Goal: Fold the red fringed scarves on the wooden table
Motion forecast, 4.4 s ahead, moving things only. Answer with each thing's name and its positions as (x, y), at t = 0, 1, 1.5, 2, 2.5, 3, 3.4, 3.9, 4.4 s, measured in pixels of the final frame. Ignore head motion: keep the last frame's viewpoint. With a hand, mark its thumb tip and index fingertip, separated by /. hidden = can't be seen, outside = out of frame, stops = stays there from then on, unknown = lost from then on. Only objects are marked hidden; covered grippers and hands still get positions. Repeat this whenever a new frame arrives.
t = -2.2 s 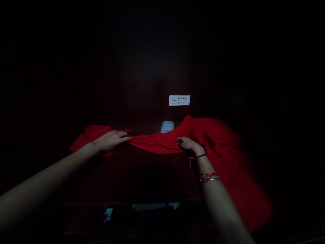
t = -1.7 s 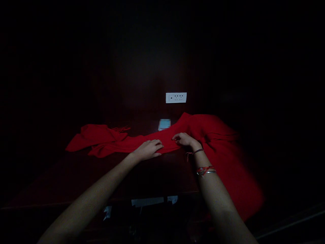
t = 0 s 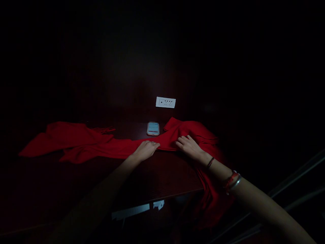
red fringed scarf: (129, 148) (131, 148) (130, 147) (129, 148) (130, 147) (136, 151) (139, 148) (138, 149) (143, 145)
left hand: (156, 148)/(158, 148) (157, 159)/(159, 161) (164, 156)/(165, 147) (164, 148)/(167, 144) (163, 148)/(169, 145) (149, 153)/(154, 145) (133, 156)/(138, 153) (127, 150)/(132, 148) (142, 152)/(145, 145)
right hand: (179, 145)/(177, 145) (179, 154)/(178, 154) (181, 156)/(179, 156) (179, 156)/(171, 153) (182, 159)/(170, 156) (170, 152)/(164, 151) (155, 151)/(156, 144) (148, 157)/(146, 148) (153, 146)/(151, 146)

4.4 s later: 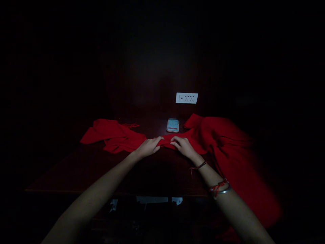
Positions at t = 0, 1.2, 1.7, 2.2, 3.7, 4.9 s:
red fringed scarf: (162, 141) (163, 141) (145, 142) (151, 149) (160, 143) (166, 142)
left hand: (161, 147)/(164, 141) (150, 144)/(154, 141) (77, 124)/(80, 122) (143, 140)/(147, 136) (153, 139)/(156, 138) (164, 144)/(166, 140)
right hand: (171, 142)/(170, 142) (181, 144)/(179, 145) (184, 146)/(183, 148) (181, 150)/(181, 151) (181, 151)/(180, 152) (181, 139)/(181, 140)

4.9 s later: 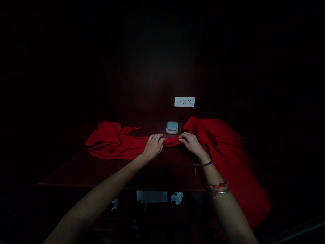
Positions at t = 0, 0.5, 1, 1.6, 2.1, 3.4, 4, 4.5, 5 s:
red fringed scarf: (165, 142) (158, 146) (153, 152) (154, 148) (152, 146) (156, 127) (152, 120) (147, 144) (158, 153)
left hand: (163, 144)/(165, 140) (155, 154)/(155, 153) (122, 157)/(127, 155) (138, 141)/(139, 142) (122, 139)/(123, 138) (130, 122)/(130, 119) (109, 107)/(109, 105) unknown
right hand: (179, 139)/(179, 140) (180, 144)/(180, 146) (182, 156)/(181, 157) (183, 153)/(182, 155) (181, 143)/(181, 145) (189, 112)/(188, 112) (185, 113)/(183, 114) (173, 151)/(173, 153) (169, 145)/(169, 138)

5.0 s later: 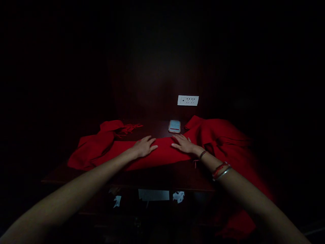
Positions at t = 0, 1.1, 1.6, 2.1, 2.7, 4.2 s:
red fringed scarf: (160, 152) (164, 146) (158, 147) (160, 146) (155, 147) (143, 137)
right hand: (172, 145)/(172, 137) (179, 134)/(180, 125) (164, 146)/(166, 139) (174, 146)/(176, 140) (165, 143)/(168, 138) (152, 125)/(148, 118)

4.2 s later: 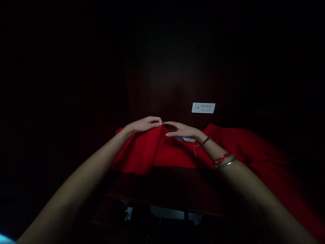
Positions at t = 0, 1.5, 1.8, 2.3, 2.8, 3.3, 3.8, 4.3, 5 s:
red fringed scarf: (160, 148) (167, 125) (162, 140) (171, 159) (167, 159) (174, 160) (167, 154) (208, 135) (201, 154)
left hand: (161, 124)/(160, 128) (104, 85)/(106, 83) (101, 112)/(102, 114) (165, 151)/(165, 142) (151, 159)/(149, 150) (178, 148)/(175, 147) (173, 138)/(174, 135) (225, 106)/(230, 98) (203, 136)/(202, 129)
right hand: (169, 135)/(164, 127) (206, 114)/(206, 117) (189, 126)/(189, 131) (183, 147)/(183, 138) (190, 162)/(190, 153) (199, 168)/(195, 168) (191, 160)/(187, 158) (272, 130)/(264, 124) (240, 135)/(236, 132)

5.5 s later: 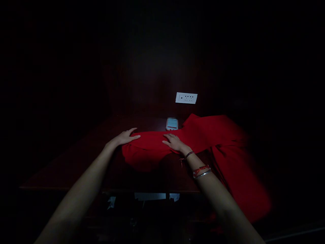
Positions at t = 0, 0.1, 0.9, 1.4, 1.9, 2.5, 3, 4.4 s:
red fringed scarf: (155, 148) (153, 147) (155, 141) (152, 121) (148, 143) (155, 146) (153, 148) (146, 140)
left hand: (139, 137)/(137, 129) (135, 140)/(137, 133) (140, 135)/(140, 124) (86, 95)/(85, 88) (134, 140)/(137, 131) (154, 141)/(155, 139) (154, 141)/(154, 141) (160, 142)/(167, 137)
right hand: (163, 141)/(163, 135) (165, 140)/(164, 135) (176, 126)/(174, 127) (188, 123)/(184, 125) (173, 135)/(172, 131) (177, 142)/(177, 135) (185, 150)/(182, 145) (193, 143)/(187, 137)

